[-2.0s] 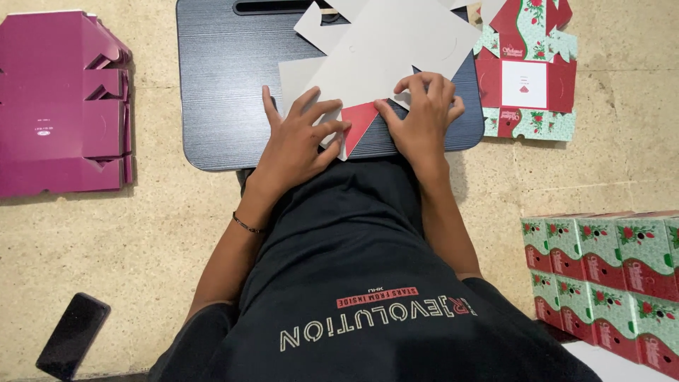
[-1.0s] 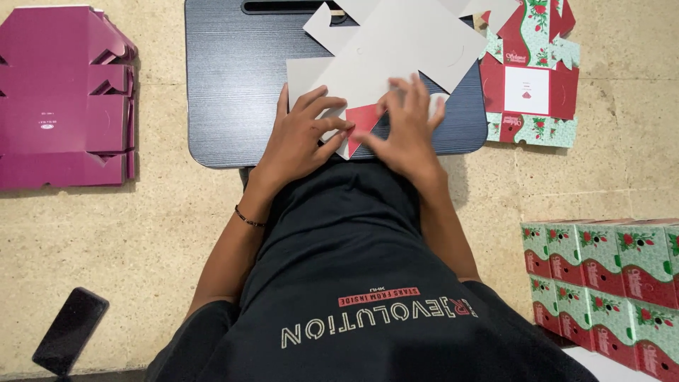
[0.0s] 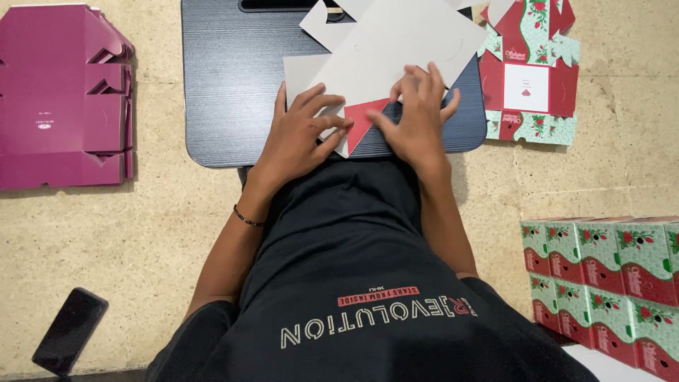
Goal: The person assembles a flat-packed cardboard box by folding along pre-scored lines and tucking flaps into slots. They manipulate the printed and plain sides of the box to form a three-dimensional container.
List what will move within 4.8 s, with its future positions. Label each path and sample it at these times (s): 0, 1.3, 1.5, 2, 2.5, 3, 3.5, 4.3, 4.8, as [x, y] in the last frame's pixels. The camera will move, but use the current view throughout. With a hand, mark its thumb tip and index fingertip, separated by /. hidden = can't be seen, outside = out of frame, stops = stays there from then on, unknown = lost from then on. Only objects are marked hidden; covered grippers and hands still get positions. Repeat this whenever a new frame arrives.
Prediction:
red and green printed cardboard box with plain gray interior: [387, 45] [387, 46] [390, 46] [383, 46] [379, 56] [372, 64] stops
left hand: [346, 132]/[350, 129] [350, 135]/[351, 128] [350, 158]/[352, 125] [354, 137]/[348, 123] [347, 143]/[321, 111] [346, 153]/[346, 109] [346, 150]/[346, 107] stops
right hand: [368, 114]/[392, 107] [415, 82]/[445, 73] [427, 85]/[451, 77] [400, 88]/[434, 37] [366, 99]/[364, 78] [364, 107]/[377, 81] [352, 118]/[363, 92] [376, 96]/[381, 80] [354, 115]/[362, 96]

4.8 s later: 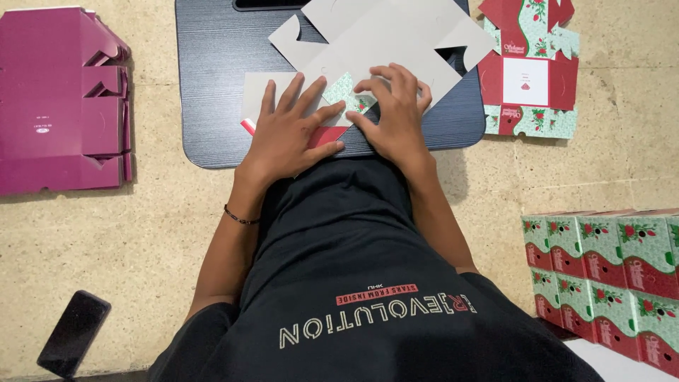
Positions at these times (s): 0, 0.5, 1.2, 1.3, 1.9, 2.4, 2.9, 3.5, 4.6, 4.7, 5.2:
red and green printed cardboard box with plain gray interior: [369, 59] [369, 60] [371, 62] [364, 74] [339, 91] [335, 90] stops
left hand: [343, 145]/[343, 104] [343, 145]/[343, 103] [337, 142]/[339, 111] [327, 148]/[330, 122] [327, 159]/[322, 146] [354, 148]/[351, 100] stops
right hand: [351, 112]/[358, 93] [348, 114]/[355, 96] [421, 75]/[446, 64] [428, 80]/[450, 67] [425, 132]/[420, 114] [369, 110]/[392, 71] [402, 99]/[435, 58] [381, 107]/[413, 61] [354, 122]/[374, 79] [355, 121]/[378, 76] [359, 117]/[385, 76]

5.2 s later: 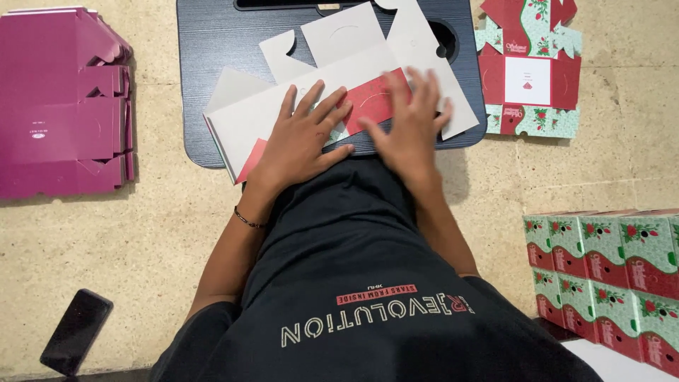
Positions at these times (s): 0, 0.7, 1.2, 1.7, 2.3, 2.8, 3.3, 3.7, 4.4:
red and green printed cardboard box with plain gray interior: [335, 87] [334, 88] [310, 89] [270, 103] [254, 105] stops
left hand: [353, 147]/[351, 102] [350, 141]/[348, 106] [322, 141]/[321, 118] [337, 138]/[338, 99] [353, 138]/[357, 104] [358, 142]/[356, 98] stops
right hand: [360, 117]/[386, 76] [443, 147]/[459, 99] [442, 131]/[445, 110] [379, 108]/[390, 86] [383, 110]/[401, 74] [374, 110]/[390, 71] [362, 119]/[378, 78] [352, 125]/[362, 87] [359, 121]/[369, 86]

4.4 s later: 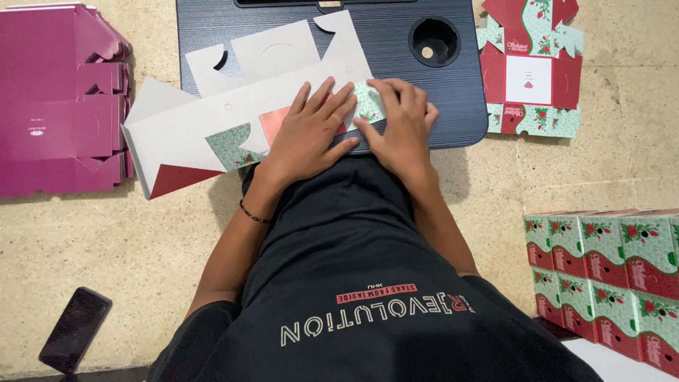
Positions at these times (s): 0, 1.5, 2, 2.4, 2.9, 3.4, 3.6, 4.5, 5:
red and green printed cardboard box with plain gray interior: [255, 103] [320, 48] [327, 46] [329, 45] [329, 45] [332, 44] [333, 43] [337, 44] [343, 48]
left hand: [359, 140]/[357, 96] [328, 103]/[336, 75] [329, 115]/[345, 83] [350, 128]/[349, 90] [351, 130]/[350, 83] [351, 133]/[339, 85] [351, 133]/[340, 86] [352, 136]/[342, 88] [313, 133]/[321, 80]
right hand: [360, 119]/[370, 84] [389, 103]/[395, 102] [355, 138]/[347, 126] [355, 106]/[375, 99] [356, 114]/[381, 93] [358, 128]/[378, 107] [357, 107]/[376, 92] [361, 136]/[389, 100] [363, 119]/[360, 103]

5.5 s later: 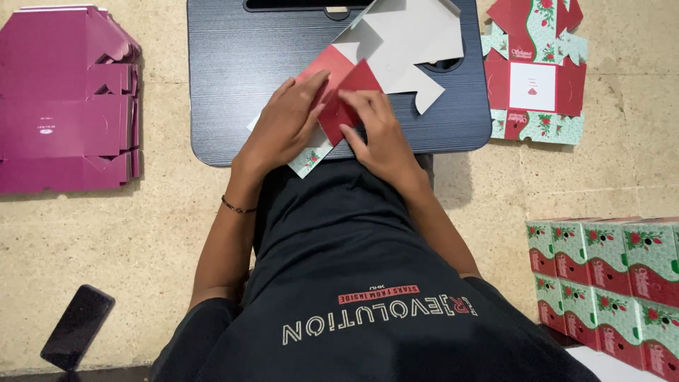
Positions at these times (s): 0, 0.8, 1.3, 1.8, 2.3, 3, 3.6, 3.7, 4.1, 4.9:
red and green printed cardboard box with plain gray interior: [355, 69] [352, 67] [352, 67] [352, 67] [351, 66] [351, 66] [348, 84] [348, 88] [352, 97] [352, 101]
left hand: [319, 108]/[327, 75] [329, 119]/[338, 92] [330, 119]/[337, 91] [330, 120]/[337, 91] [329, 120]/[336, 92] [330, 119]/[337, 91] [315, 159]/[321, 131] [304, 159]/[314, 137] [357, 149]/[355, 113] [351, 116]/[338, 98]
right hand: [341, 125]/[338, 95] [375, 87]/[393, 67] [357, 100]/[375, 74] [337, 123]/[362, 96] [336, 127]/[359, 107] [344, 116]/[366, 100] [414, 124]/[413, 96] [418, 105]/[414, 97] [405, 99]/[397, 93] [378, 111]/[388, 78]

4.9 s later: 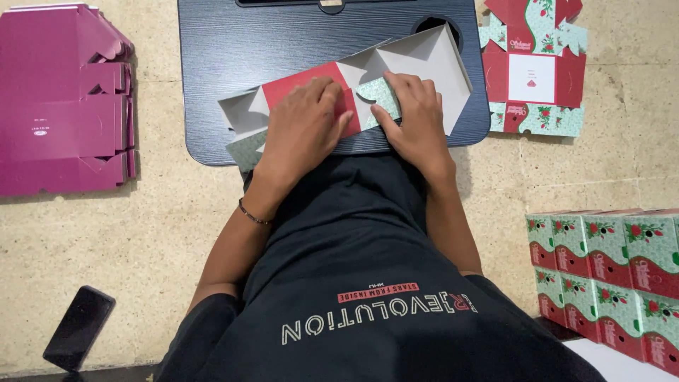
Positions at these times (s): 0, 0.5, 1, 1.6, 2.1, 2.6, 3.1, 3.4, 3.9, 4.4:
red and green printed cardboard box with plain gray interior: [348, 98] [346, 96] [345, 98] [341, 98] [339, 99] [339, 98] [325, 94] [313, 98] [305, 106] [305, 108]
left hand: [347, 113]/[334, 94] [366, 131]/[373, 97] [364, 135]/[369, 98] [364, 140]/[364, 100] [364, 145]/[363, 97] [363, 145]/[363, 98] [351, 134]/[350, 92] [335, 133]/[336, 104] [360, 125]/[360, 88] [362, 132]/[365, 93]
right hand: [375, 107]/[385, 73] [375, 110]/[387, 77] [360, 125]/[374, 87] [358, 125]/[366, 90] [362, 122]/[372, 89] [379, 113]/[393, 83] [404, 129]/[424, 88] [421, 110]/[416, 106] [395, 98]/[408, 74] [395, 106]/[427, 67]

